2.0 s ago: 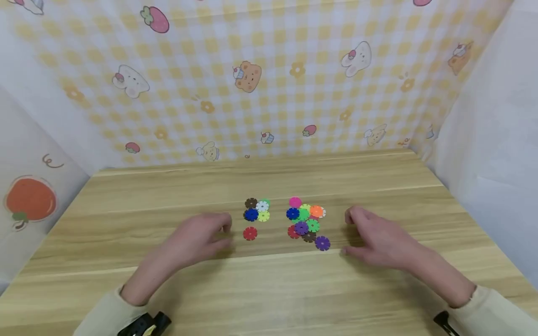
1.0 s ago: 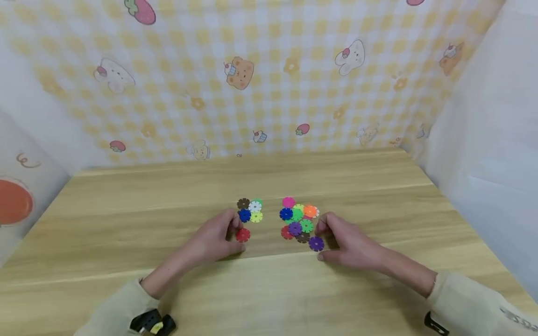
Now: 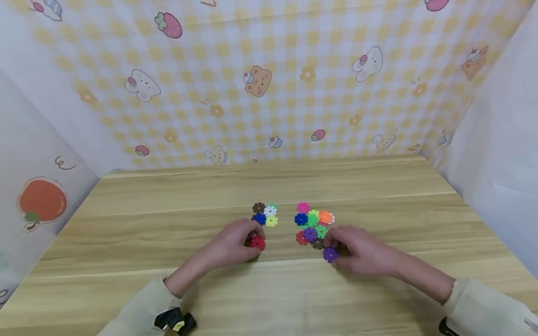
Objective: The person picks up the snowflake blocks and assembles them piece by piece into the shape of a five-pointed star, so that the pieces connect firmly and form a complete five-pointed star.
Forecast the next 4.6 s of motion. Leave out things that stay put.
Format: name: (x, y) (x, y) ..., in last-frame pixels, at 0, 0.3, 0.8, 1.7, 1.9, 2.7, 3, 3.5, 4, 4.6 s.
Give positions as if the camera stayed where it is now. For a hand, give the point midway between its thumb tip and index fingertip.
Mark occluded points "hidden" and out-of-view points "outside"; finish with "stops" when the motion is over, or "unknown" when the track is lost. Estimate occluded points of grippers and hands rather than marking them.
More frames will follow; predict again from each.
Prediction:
red snowflake block: (258, 244) (260, 243) (270, 245) (277, 252) (277, 247) (280, 247) (280, 243) (263, 237) (264, 237) (268, 237)
purple snowflake block: (330, 254) (324, 257) (297, 250) (290, 255) (292, 253) (289, 254) (290, 250) (274, 243) (273, 244) (278, 244)
left hand: (257, 248) (257, 251) (269, 253) (278, 257) (281, 255) (278, 252) (277, 250) (261, 245) (262, 244) (267, 245)
right hand: (326, 257) (322, 256) (300, 248) (287, 251) (289, 251) (286, 251) (288, 243) (332, 230) (324, 231) (320, 225)

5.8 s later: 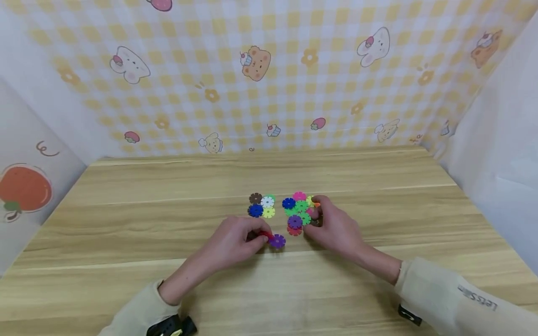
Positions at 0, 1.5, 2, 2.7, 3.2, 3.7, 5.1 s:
red snowflake block: (266, 234) (271, 236) (274, 238) (279, 241) (285, 249) (284, 249) (270, 207)
purple snowflake block: (277, 242) (282, 242) (286, 243) (288, 252) (292, 259) (291, 260) (281, 214)
brown snowflake block: (317, 221) (317, 233) (304, 244) (291, 246) (294, 252) (292, 253) (281, 204)
left hand: (266, 241) (271, 242) (273, 243) (278, 247) (282, 253) (281, 255) (269, 209)
right hand: (307, 216) (316, 237) (299, 243) (291, 242) (294, 248) (290, 250) (337, 230)

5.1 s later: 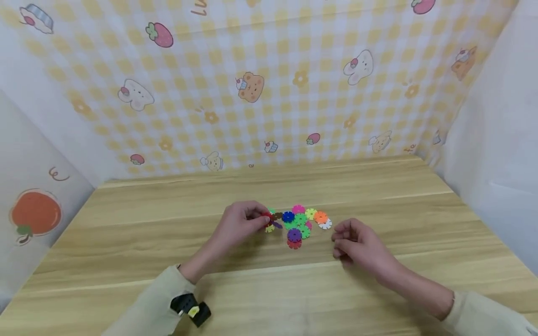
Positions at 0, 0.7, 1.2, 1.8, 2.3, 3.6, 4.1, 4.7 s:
red snowflake block: (268, 218) (276, 196) (275, 199) (274, 197) stops
purple snowflake block: (277, 225) (283, 201) (285, 196) (283, 196) stops
brown snowflake block: (277, 216) (282, 193) (281, 190) stops
white snowflake block: (325, 224) (325, 224) (325, 224) (326, 223) (330, 231) (309, 260) (295, 249) (289, 250)
brown snowflake block: (256, 211) (256, 211) (256, 211) (256, 211) hidden hidden (269, 241) (276, 245)
left hand: (267, 221) (274, 198) (273, 197) (268, 198) (262, 200) (236, 232) (268, 246) (275, 246)
right hand: (334, 239) (332, 223) (326, 219) (325, 216) (329, 228) (309, 251) (299, 246) (295, 247)

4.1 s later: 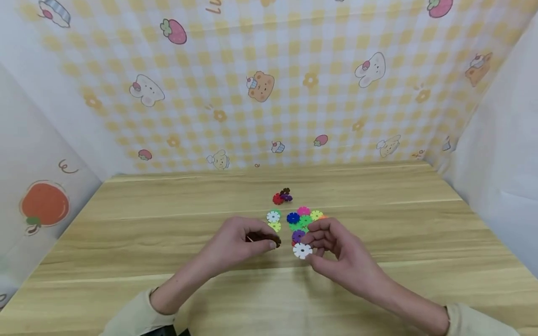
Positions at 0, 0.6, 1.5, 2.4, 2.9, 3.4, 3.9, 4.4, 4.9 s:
white snowflake block: (303, 250) (297, 252) (295, 253) (278, 244) (287, 249) (288, 253) (288, 253) (290, 249) (290, 258)
brown snowflake block: (275, 241) (282, 246) (282, 249) (268, 242) (276, 248) stops
orange snowflake block: (324, 217) (324, 217) (324, 217) (324, 217) (324, 217) (324, 222) (326, 225) (310, 233) (294, 248)
left hand: (274, 246) (281, 246) (284, 253) (267, 246) (274, 249) (275, 254) (276, 254) (278, 250) (282, 252)
right hand: (305, 248) (301, 249) (303, 252) (341, 237) (325, 227) (320, 223) (317, 235) (307, 233) (289, 247)

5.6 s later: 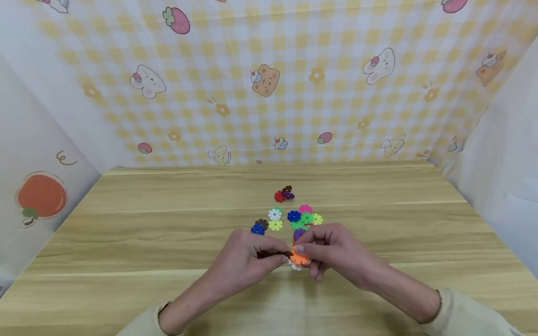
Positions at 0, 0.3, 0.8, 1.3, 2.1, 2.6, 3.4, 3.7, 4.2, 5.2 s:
white snowflake block: (295, 266) (296, 271) (291, 258) (261, 207) (275, 190) (267, 184) stops
brown snowflake block: (285, 254) (288, 260) (280, 246) (252, 204) (266, 189) (260, 191) stops
orange snowflake block: (299, 256) (299, 263) (290, 248) (260, 198) (271, 184) (261, 182) stops
blue snowflake block: (257, 230) (257, 230) (257, 230) (257, 230) (257, 230) (257, 230) (258, 228) (261, 230) (273, 241) (280, 255)
green snowflake block: (311, 233) (311, 233) (311, 233) (311, 233) (311, 233) (311, 233) (316, 231) (310, 239) (301, 249) (291, 267)
left hand: (290, 261) (292, 264) (278, 251) (249, 205) (262, 194) (245, 202) (256, 223) (259, 221) (273, 248) (283, 258)
right hand: (293, 255) (290, 259) (296, 249) (335, 242) (310, 229) (307, 230) (317, 228) (310, 237) (295, 251) (287, 268)

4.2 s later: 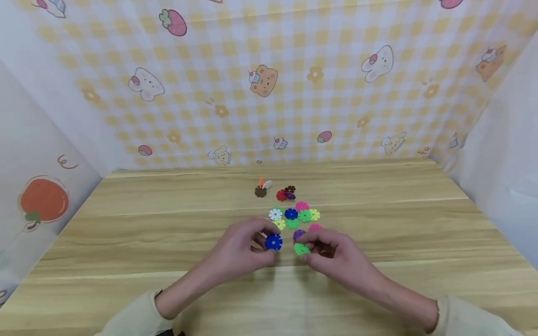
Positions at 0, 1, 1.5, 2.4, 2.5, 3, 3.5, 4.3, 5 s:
blue snowflake block: (273, 243) (281, 257) (277, 260) (254, 241) (255, 242) (261, 244) (268, 252) (271, 252) (268, 247)
green snowflake block: (302, 249) (292, 268) (286, 270) (266, 249) (267, 250) (273, 253) (276, 264) stops
purple snowflake block: (299, 234) (299, 234) (299, 234) (297, 235) (297, 234) (289, 237) (283, 254) stops
left hand: (274, 249) (284, 259) (281, 264) (255, 246) (256, 245) (263, 247) (270, 255) (270, 254) (266, 249)
right hand: (297, 252) (288, 268) (283, 273) (292, 239) (291, 236) (287, 238) (282, 253) (285, 262) (282, 258)

